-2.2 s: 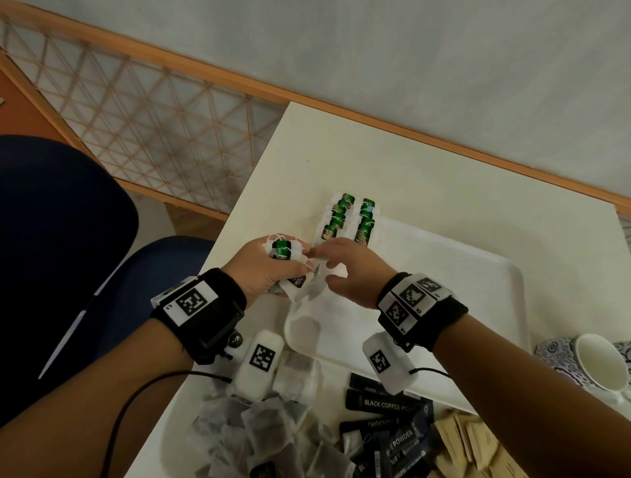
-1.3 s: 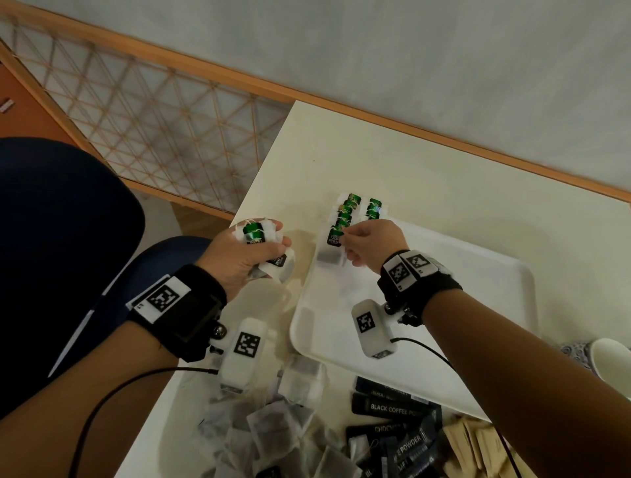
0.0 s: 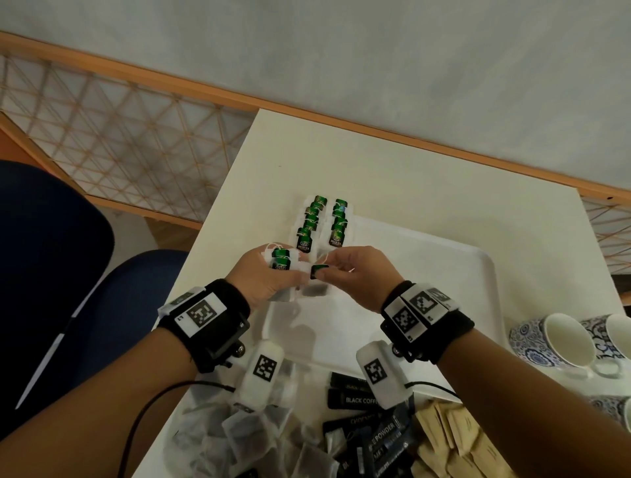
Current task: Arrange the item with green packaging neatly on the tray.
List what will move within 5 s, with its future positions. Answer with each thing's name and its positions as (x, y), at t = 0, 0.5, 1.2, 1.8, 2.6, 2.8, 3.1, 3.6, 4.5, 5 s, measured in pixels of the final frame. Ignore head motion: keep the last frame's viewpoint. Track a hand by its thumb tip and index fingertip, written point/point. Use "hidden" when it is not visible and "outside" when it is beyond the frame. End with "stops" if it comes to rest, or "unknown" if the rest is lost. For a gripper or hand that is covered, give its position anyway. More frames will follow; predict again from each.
small bunch of green-tagged tea bags: (283, 259) (273, 252) (281, 259) (244, 246) (272, 254) (270, 257) (280, 259) (292, 263) (279, 256) (283, 267)
green-tagged tea bag: (318, 273) (330, 251) (329, 243) stops
green-tagged tea bag: hidden hidden (308, 268) (298, 259) (299, 252) stops
green-tagged tea bag: hidden hidden hidden hidden (310, 261) (324, 269) (332, 263) (328, 258) hidden hidden
green-tagged tea bag: hidden hidden hidden hidden hidden hidden (282, 260) (302, 266) (328, 265) (325, 271)
green-tagged tea bag: hidden hidden hidden hidden hidden hidden hidden hidden (286, 253) (304, 262)
left hand: (308, 281)/(305, 257) (286, 268)/(287, 241) (303, 275)/(297, 258) (251, 260)/(254, 243) (294, 271)/(296, 252) (283, 278)/(289, 254) (289, 271)/(290, 249) (307, 279)/(303, 253) (282, 260)/(283, 246) (303, 270)/(301, 255)
right hand: (316, 269)/(320, 274) (330, 249)/(328, 241) (312, 267)/(308, 261) (304, 254)/(303, 254) (315, 254)/(310, 254) (326, 262)/(321, 261) (331, 253)/(327, 251) (321, 240)/(318, 239) (335, 256)/(333, 256) (307, 257)/(307, 254)

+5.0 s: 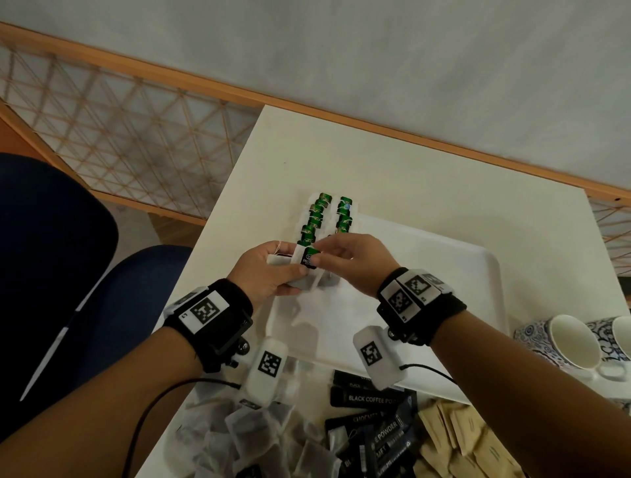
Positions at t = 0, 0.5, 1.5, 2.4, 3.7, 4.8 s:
small bunch of green-tagged tea bags: (287, 264) (238, 248) (306, 257) (307, 256) hidden hidden
green-tagged tea bag: (309, 259) (296, 276) hidden hidden (303, 263) (303, 263)
left hand: (307, 268)/(305, 252) (242, 250)/(251, 234) (315, 255)/(321, 250) (306, 257)/(305, 244) (302, 283)/(286, 240) (260, 358)/(260, 352)
right hand: (312, 254)/(312, 251) (298, 268)/(296, 267) (307, 261)/(310, 261) (311, 247)/(319, 247) (320, 280)/(360, 239) (312, 367)/(302, 353)

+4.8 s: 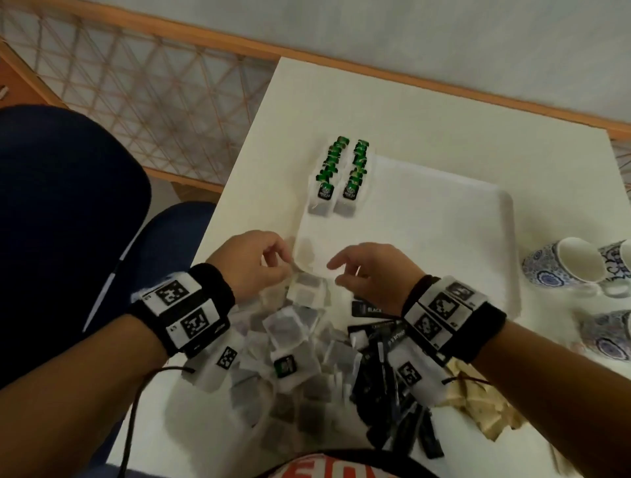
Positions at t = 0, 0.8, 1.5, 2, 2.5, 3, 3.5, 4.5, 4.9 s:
large bunch of white tea bags: (291, 340) (299, 360) (327, 311) (308, 311) (298, 271) (264, 248) (265, 248) (300, 245) (295, 261)
green-tagged tea bag: hidden hidden hidden hidden hidden (315, 292) (340, 225) hidden hidden
green-tagged tea bag: hidden hidden hidden hidden (298, 232) (257, 208) (260, 210) (303, 208) (316, 213)
left hand: (290, 270)/(290, 263) (301, 394)/(293, 332) (300, 298)/(286, 301) (328, 254)/(346, 270) (310, 239)/(323, 249) (272, 214)/(288, 212) (272, 213)/(282, 214) (312, 221)/(314, 217) (321, 238)/(320, 224)
right hand: (335, 276)/(326, 267) (300, 386)/(321, 346) (323, 312)/(339, 295) (304, 298)/(300, 251) (314, 311)/(309, 251) (319, 288)/(316, 285) (346, 216)/(342, 216) (324, 200)/(324, 202) (330, 208)/(328, 207)

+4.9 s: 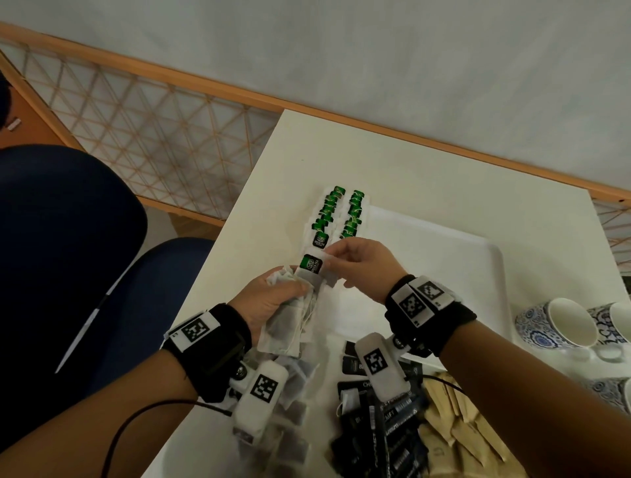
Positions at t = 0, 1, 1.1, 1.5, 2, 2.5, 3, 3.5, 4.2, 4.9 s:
large bunch of white tea bags: (287, 313) (256, 284) (259, 285) (265, 285) (260, 296) (264, 303) (274, 295) (286, 291) (277, 279) (261, 271)
green-tagged tea bag: (311, 265) (312, 259) (313, 254) (313, 247) (313, 247) (313, 247) (313, 247) (313, 247) (313, 247) hidden
green-tagged tea bag: (301, 323) (301, 323) (301, 323) (301, 323) (301, 326) (316, 307) (336, 267) (338, 254) (338, 252) hidden
green-tagged tea bag: hidden hidden hidden hidden hidden hidden hidden hidden (289, 298) (310, 258)
left hand: (314, 291)/(314, 275) (263, 258)/(269, 251) (265, 258)/(272, 252) (277, 261)/(281, 251) (279, 273)/(274, 258) (281, 281)/(285, 272) (280, 277)/(291, 267) (291, 271)/(297, 263) (279, 266)/(283, 257) (256, 249)/(266, 242)
right hand: (324, 261)/(322, 259) (314, 250)/(311, 249) (315, 245)/(311, 244) (317, 243)/(314, 237) (294, 338)/(283, 308) (325, 298)/(307, 295) (342, 263)/(330, 255) (342, 243)/(339, 229) (305, 293)/(300, 291) (318, 250)/(313, 249)

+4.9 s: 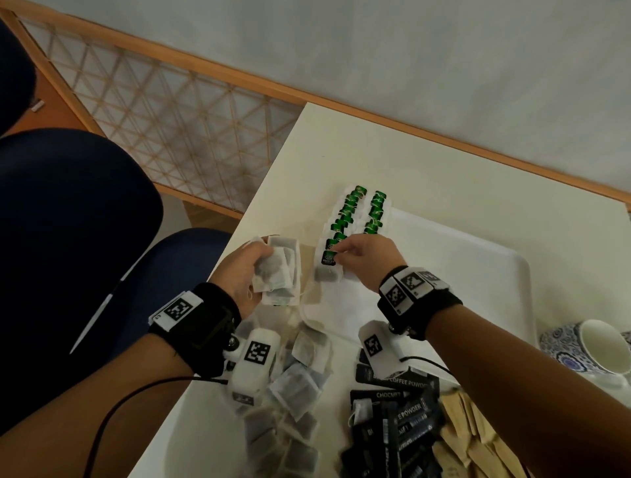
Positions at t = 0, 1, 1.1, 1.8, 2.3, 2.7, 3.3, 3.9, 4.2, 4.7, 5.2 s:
large bunch of white tea bags: (278, 271) (317, 282) (314, 287) (279, 272) (298, 271) (304, 275) (287, 281) (263, 263) (276, 267) (298, 269) (292, 266)
green-tagged tea bag: hidden hidden (318, 271) (354, 275) (357, 266) (350, 283) hidden hidden hidden hidden hidden
green-tagged tea bag: hidden hidden hidden hidden (308, 275) (317, 278) (329, 263) (324, 272) (329, 264) stops
green-tagged tea bag: hidden hidden hidden hidden hidden hidden hidden hidden (285, 280) (308, 290) (344, 293)
left hand: (273, 248)/(285, 242) (308, 245)/(332, 256) (311, 246)/(334, 259) (276, 267)/(289, 252) (300, 264)/(309, 252) (305, 260)/(319, 252) (300, 273)/(298, 260) (268, 253)/(270, 242) (280, 256)/(283, 245) (309, 264)/(314, 256) (302, 261)/(305, 258)
right hand: (337, 252)/(332, 251) (318, 298)/(320, 277) (326, 281)/(324, 278) (362, 265)/(353, 263) (362, 249)/(359, 244) (315, 302)/(315, 270) (344, 243)/(333, 238) (332, 260)/(322, 261) (336, 251)/(330, 249) (323, 289)/(320, 281) (356, 283)/(346, 285)

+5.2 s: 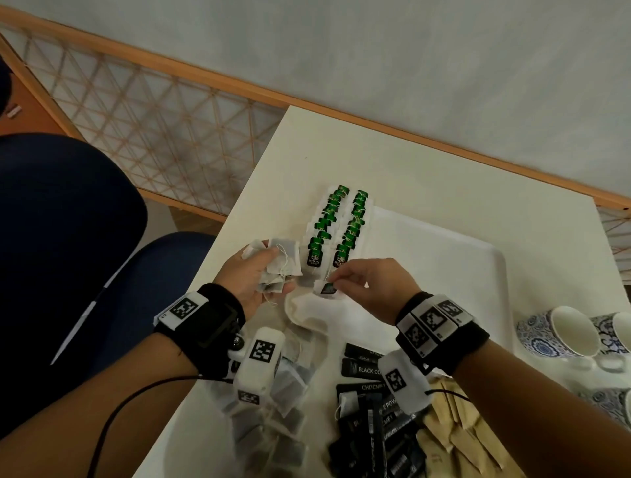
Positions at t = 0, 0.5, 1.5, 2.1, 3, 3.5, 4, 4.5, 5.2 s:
large bunch of white tea bags: (276, 264) (280, 266) (290, 283) (227, 253) (263, 259) (280, 274) (270, 268) (299, 289) (294, 296)
green-tagged tea bag: (327, 289) (338, 270) hidden hidden hidden hidden hidden hidden hidden
green-tagged tea bag: hidden (292, 260) (308, 268) (305, 278) (311, 268) (311, 269) (311, 269) hidden hidden
green-tagged tea bag: hidden hidden hidden (241, 257) (280, 265) (317, 258) (336, 279) (335, 287) hidden
green-tagged tea bag: hidden hidden hidden hidden hidden hidden hidden (297, 277) (323, 272)
left hand: (285, 258)/(288, 255) (284, 257)/(292, 250) (299, 261)/(308, 257) (228, 247)/(227, 231) (272, 252)/(273, 237) (286, 266)/(294, 252) (279, 258)/(279, 244) (273, 234)/(323, 267) (308, 291)/(312, 266)
right hand: (339, 279)/(329, 281) (348, 258)/(341, 259) (326, 260)/(316, 258) (313, 271)/(306, 271) (317, 263)/(312, 240) (334, 251)/(325, 249) (342, 270)/(333, 268) (316, 261)/(312, 248) (327, 261)/(311, 242)

